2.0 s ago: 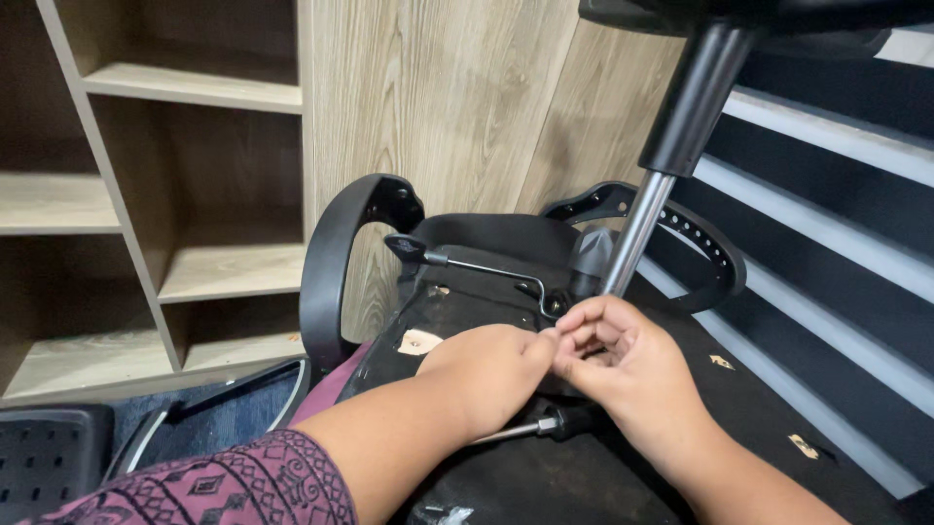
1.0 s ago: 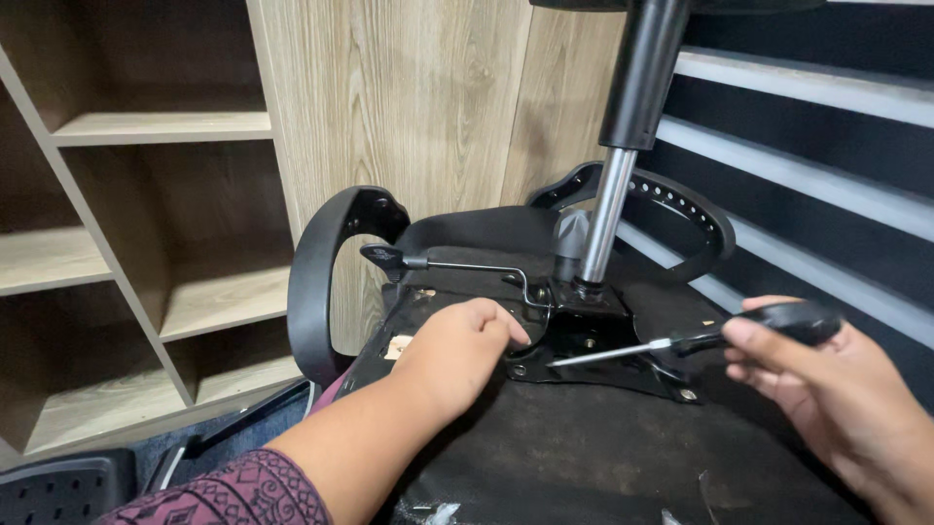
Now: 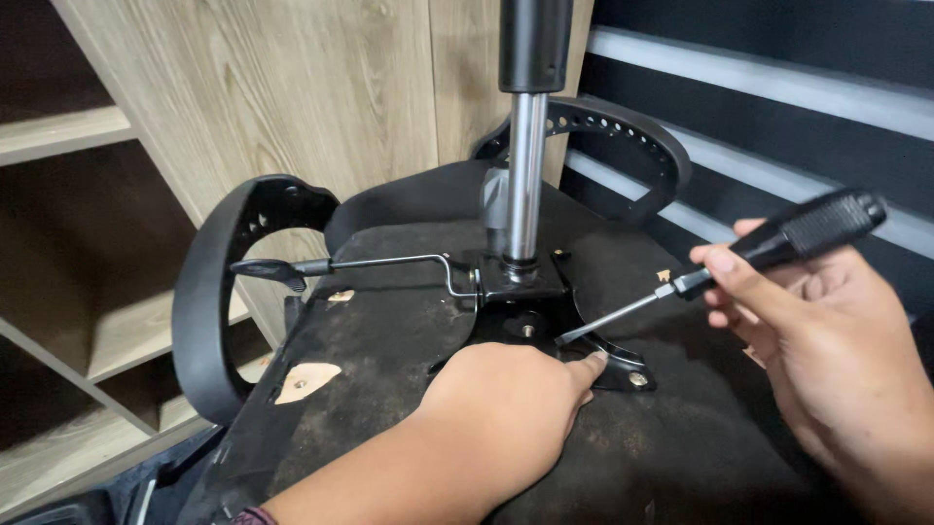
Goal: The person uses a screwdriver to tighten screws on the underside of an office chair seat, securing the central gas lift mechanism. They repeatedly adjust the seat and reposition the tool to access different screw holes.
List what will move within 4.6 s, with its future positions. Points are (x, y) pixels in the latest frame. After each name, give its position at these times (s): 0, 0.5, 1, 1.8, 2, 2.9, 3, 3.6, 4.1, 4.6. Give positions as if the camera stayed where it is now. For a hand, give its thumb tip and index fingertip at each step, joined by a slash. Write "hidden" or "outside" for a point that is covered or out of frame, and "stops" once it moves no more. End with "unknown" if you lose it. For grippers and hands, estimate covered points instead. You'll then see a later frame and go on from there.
black-handled screwdriver: (730, 264) (754, 239) (765, 246) (711, 214) (725, 227) (724, 229) (718, 230) (735, 222) (738, 229) (727, 221)
left hand: (573, 404)/(594, 367) (609, 399)/(617, 385) (646, 380)/(625, 370) (627, 369)/(603, 358) (623, 367)/(601, 360) (619, 369)/(597, 360) (621, 370)/(603, 356) (620, 368)/(595, 361) (636, 379)/(606, 369) (623, 367)/(597, 361)
right hand: (729, 256)/(734, 240) (762, 195)/(752, 208) (764, 211)/(765, 214) (672, 223)/(758, 41) (693, 179)/(734, 40) (683, 169)/(704, 73) (689, 155)/(709, 75) (743, 123)/(747, 56) (720, 131)/(724, 57) (711, 138)/(721, 62)

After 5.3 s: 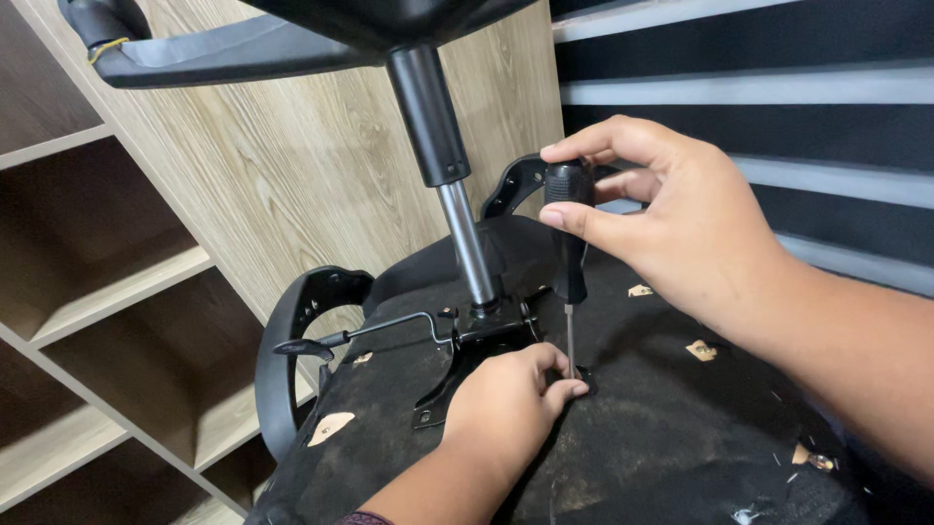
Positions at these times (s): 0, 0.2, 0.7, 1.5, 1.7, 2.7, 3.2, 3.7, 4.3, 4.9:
black-handled screwdriver: (569, 265) (577, 266) (594, 247) (587, 260) (586, 261) (587, 262) (595, 260) (593, 265) (581, 264) (564, 268)
right hand: (552, 221)/(548, 161) (562, 219)/(558, 159) (584, 199)/(586, 137) (576, 202)/(579, 144) (573, 203)/(577, 145) (572, 209)/(578, 148) (581, 206)/(598, 152) (578, 206)/(581, 153) (572, 203)/(575, 136) (551, 223)/(549, 157)

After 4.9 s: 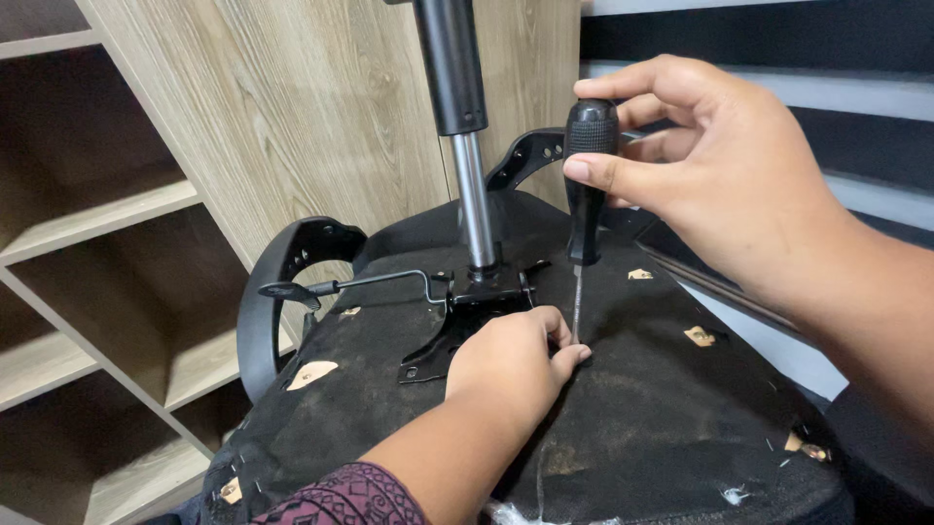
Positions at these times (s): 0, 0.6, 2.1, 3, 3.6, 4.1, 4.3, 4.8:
black-handled screwdriver: (585, 223) (575, 237) (598, 226) (573, 220) (651, 222) (650, 233) (658, 224) (649, 234)
left hand: (590, 353)/(561, 360) (581, 354)/(563, 353) (585, 369)/(568, 365) (570, 312)/(557, 337) (580, 363)/(564, 367) (575, 364)/(569, 366) (571, 360)/(562, 363) (578, 366)/(569, 364)
right hand: (580, 172)/(586, 102) (565, 181)/(555, 131) (585, 160)/(597, 98) (587, 289)/(580, 266) (644, 193)/(729, 100) (639, 207)/(719, 112) (651, 200)/(734, 109) (639, 208)/(715, 123)

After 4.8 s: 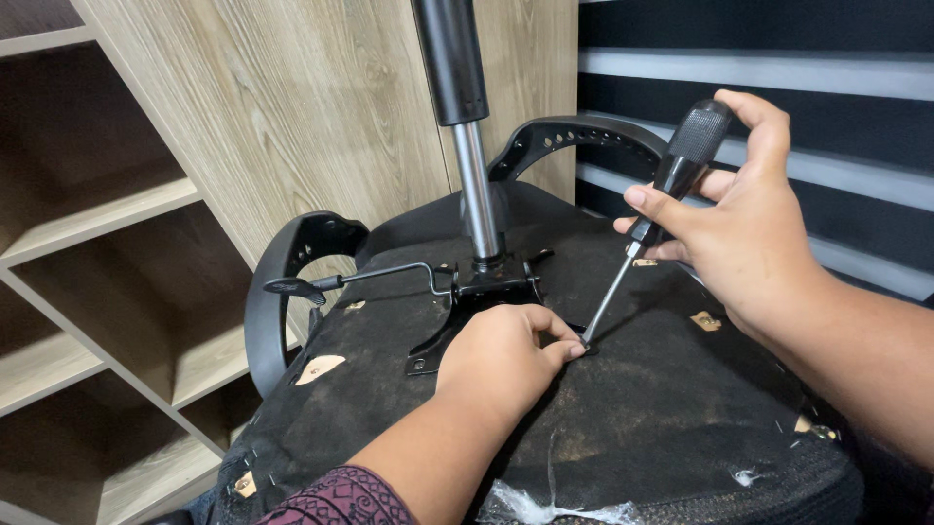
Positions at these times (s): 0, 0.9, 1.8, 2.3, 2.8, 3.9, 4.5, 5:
black-handled screwdriver: (651, 220) (627, 201) (630, 212) (625, 212) (621, 213) (608, 211) (597, 206) (595, 211)
left hand: (581, 353)/(572, 352) (553, 344)/(546, 339) (553, 343)/(547, 341) (554, 343)/(548, 343) (555, 343)/(549, 343) (590, 356)/(570, 340) (590, 344)/(566, 350) (590, 346)/(559, 356)
right hand: (641, 194)/(717, 106) (612, 189)/(679, 64) (615, 198)/(681, 82) (623, 181)/(679, 80) (617, 185)/(677, 80) (601, 141)/(642, 87) (588, 134)/(625, 84) (588, 130)/(611, 91)

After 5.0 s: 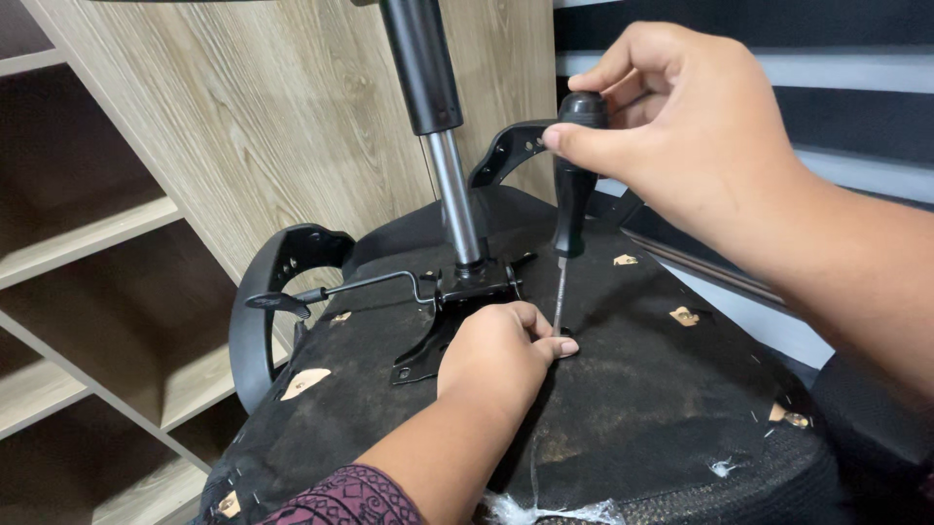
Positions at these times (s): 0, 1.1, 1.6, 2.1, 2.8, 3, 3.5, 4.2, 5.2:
black-handled screwdriver: (571, 214) (578, 212) (583, 212) (587, 215) (555, 211) (549, 210) (553, 208) (548, 212) (569, 212)
left hand: (575, 348)/(545, 358) (565, 354)/(540, 331) (537, 340)/(535, 329) (541, 345)/(549, 335) (565, 352)/(550, 353) (561, 347)/(546, 348) (562, 348)/(544, 350) (564, 346)/(546, 357) (570, 350)/(549, 354)
right hand: (559, 136)/(579, 97) (580, 172)/(587, 99) (585, 162)/(606, 136) (575, 166)/(608, 134) (532, 181)/(557, 81) (519, 183)/(543, 82) (519, 176)/(548, 76) (525, 172)/(536, 95) (547, 130)/(563, 94)

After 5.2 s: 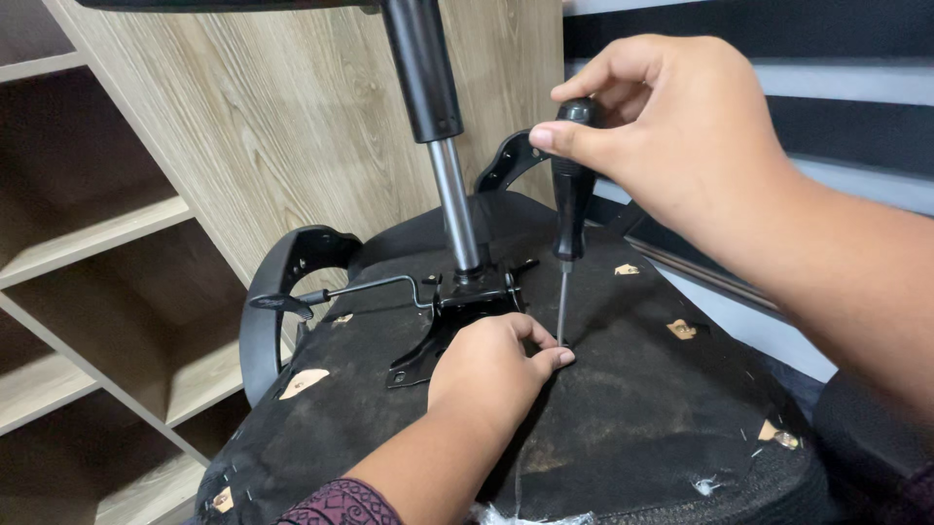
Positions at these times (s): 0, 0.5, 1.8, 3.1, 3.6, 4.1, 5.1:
right hand: (550, 142)/(567, 107) (547, 143)/(578, 118) (585, 111)/(570, 92) (555, 116)/(541, 89) (563, 130)/(555, 99) (546, 149)/(572, 106) (537, 144)/(572, 102)

